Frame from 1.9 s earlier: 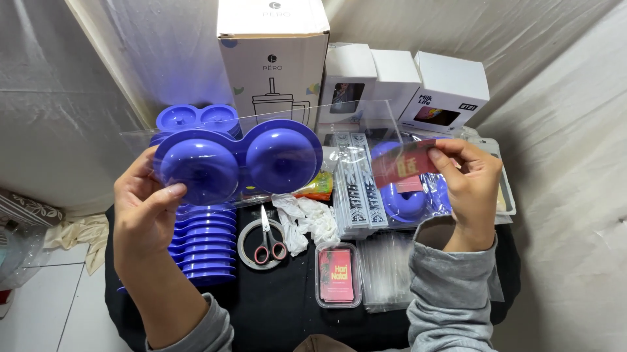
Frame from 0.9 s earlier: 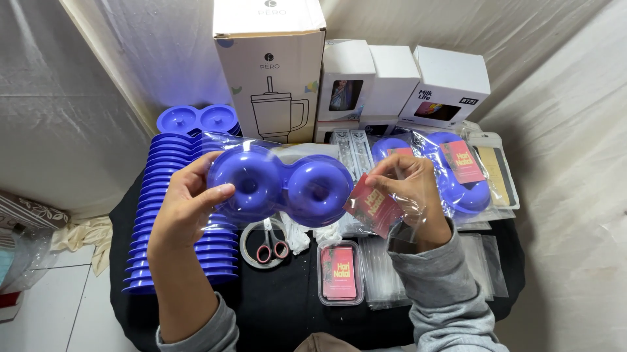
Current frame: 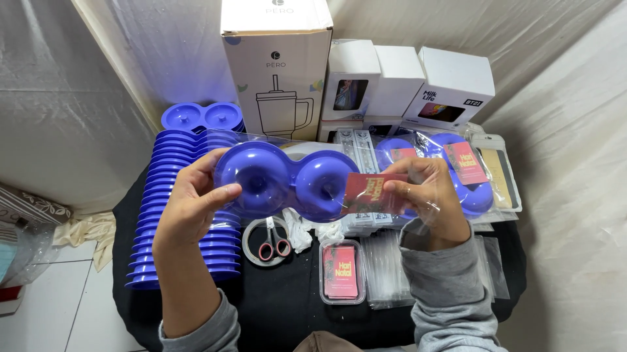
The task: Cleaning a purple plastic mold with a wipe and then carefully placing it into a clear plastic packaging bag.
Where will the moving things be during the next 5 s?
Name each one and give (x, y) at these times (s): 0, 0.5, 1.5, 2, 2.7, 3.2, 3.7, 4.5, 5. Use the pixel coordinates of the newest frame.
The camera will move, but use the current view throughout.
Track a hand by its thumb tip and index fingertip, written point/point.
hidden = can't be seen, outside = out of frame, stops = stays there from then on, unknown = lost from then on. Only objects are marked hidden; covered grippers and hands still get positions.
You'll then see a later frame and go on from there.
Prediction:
purple donut mold in clear plastic bag: (289, 183) (290, 180) (299, 180) (304, 182) (281, 154) (339, 161) (337, 233) (331, 219) (332, 218)
red Hari Natal card: (375, 194) (349, 192) (327, 193) (313, 195) (281, 163) (344, 172) (342, 251) (334, 235) (334, 234)
left hand: (242, 187)/(245, 153) (246, 191)/(248, 154) (258, 199)/(258, 154) (263, 200)/(263, 156) (219, 175)/(219, 140) (297, 202)/(285, 155) (304, 209)/(307, 185) (299, 190)/(295, 191) (300, 190)/(295, 189)
right hand: (381, 185)/(384, 175) (379, 195)/(379, 189) (369, 200)/(366, 192) (375, 199)/(363, 195) (463, 137)/(440, 133) (434, 149)/(399, 131) (363, 181)/(335, 181) (363, 184)/(349, 182) (370, 184)/(371, 170)

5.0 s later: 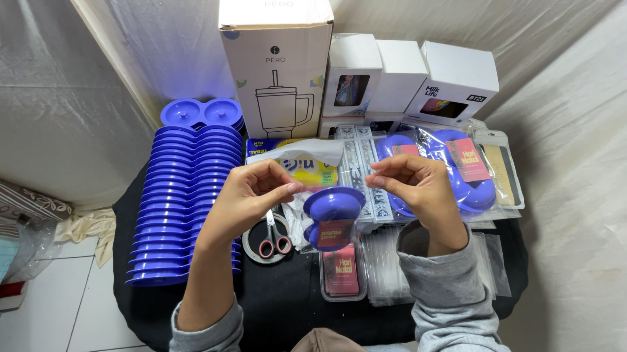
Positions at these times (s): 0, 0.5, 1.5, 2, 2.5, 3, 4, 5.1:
left hand: (301, 188)/(296, 186) (298, 185)/(293, 179) (292, 182)/(305, 171) (300, 185)/(306, 175) (304, 180)/(307, 175) (305, 181)/(308, 175) (300, 176)/(298, 178) (300, 180)/(302, 180)
right hand: (372, 182)/(373, 167) (374, 183)/(382, 179) (377, 182)/(378, 173) (380, 182)/(378, 173) (380, 182)/(380, 170) (374, 168)/(370, 169) (374, 172)/(362, 179) (371, 178)/(362, 177)

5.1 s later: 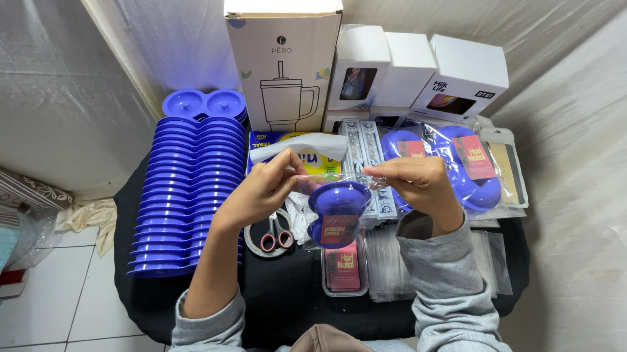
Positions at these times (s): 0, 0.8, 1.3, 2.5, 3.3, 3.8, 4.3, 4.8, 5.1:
purple donut mold in clear plastic bag: (337, 212) (339, 219) (340, 225) (317, 211) (316, 241) (316, 244) (315, 244) (297, 184) (308, 193)
red Hari Natal card: (338, 230) (342, 238) (343, 241) (314, 228) (312, 255) (314, 260) (309, 259) (300, 205) (306, 213)
left hand: (306, 175)/(307, 175) (307, 178)/(322, 186) (323, 202)/(328, 177) (323, 206)/(321, 184) (332, 237)/(332, 214) (333, 238)/(329, 217) (329, 241)/(324, 222) (292, 179)/(285, 155) (304, 188)/(301, 164)
right hand: (377, 175)/(368, 173) (375, 176)/(366, 173) (383, 169)/(374, 163) (401, 177)/(395, 170) (366, 196)/(362, 193) (365, 194)/(362, 194) (362, 196)/(362, 199) (438, 157)/(428, 164) (432, 158)/(422, 165)

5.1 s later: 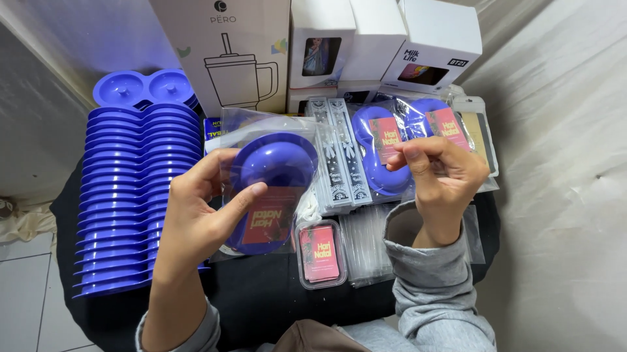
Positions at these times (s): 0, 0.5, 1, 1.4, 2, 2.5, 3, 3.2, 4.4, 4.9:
purple donut mold in clear plastic bag: (269, 192) (287, 213) (290, 215) (297, 233) (300, 207) (296, 206) (296, 199) (295, 196) (302, 208) (300, 233)
red Hari Natal card: (268, 215) (278, 233) (278, 238) (293, 254) (292, 229) (293, 228) (294, 223) (297, 218) (292, 230) (296, 250)
left hand: (264, 186)/(258, 158) (285, 205)/(287, 179) (296, 211)/(295, 181) (290, 211)/(288, 209) (300, 219)/(294, 169) (298, 214)/(288, 187) (293, 206)/(277, 184) (295, 206)/(269, 188) (305, 212)/(304, 181) (318, 231)/(315, 185)
right hand: (407, 141)/(396, 149) (351, 171)/(349, 154) (338, 180)/(338, 178) (333, 200)/(334, 198) (343, 183)/(341, 170) (337, 187)/(332, 159) (328, 194)/(325, 143) (327, 190)/(334, 142) (337, 175)/(337, 167) (314, 225)/(302, 144)

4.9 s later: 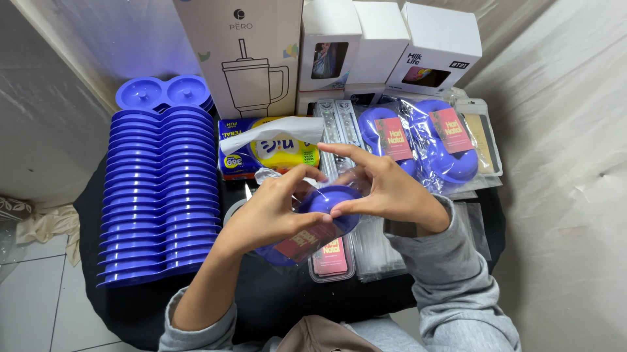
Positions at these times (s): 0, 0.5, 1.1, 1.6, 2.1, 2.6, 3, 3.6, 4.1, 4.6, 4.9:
purple donut mold in clear plastic bag: (312, 223) (349, 209) (399, 138) (398, 141) stops
red Hari Natal card: (308, 240) (348, 213) (403, 126) (402, 129) stops
purple double donut mold: (158, 277) (158, 277) (158, 277) (158, 277) (158, 277) (158, 277) (158, 277) (158, 277) (155, 283) (168, 268) (221, 153)
white tissue wipe: (272, 131) (272, 131) (272, 131) (272, 131) (272, 131) (272, 131) (272, 131) (263, 141) (251, 127) (360, 142) (437, 110)
left hand: (328, 223)/(324, 180) (337, 210)/(322, 146) (284, 173)/(262, 129) (274, 174)/(256, 127) (232, 164)/(213, 127) (212, 196)/(208, 166) (143, 266)/(139, 265) (158, 277)/(146, 272) (167, 284)/(166, 283) (144, 270)/(120, 277) (187, 147)/(165, 113)
right hand: (324, 216)/(313, 141) (390, 218)/(406, 147) (432, 169)/(450, 157) (432, 174)/(471, 145) (404, 182)/(411, 165) (381, 241)/(377, 239) (378, 239)/(365, 234) (301, 173)/(289, 150) (292, 136)/(279, 104) (406, 109)/(399, 96) (451, 182)/(499, 119)

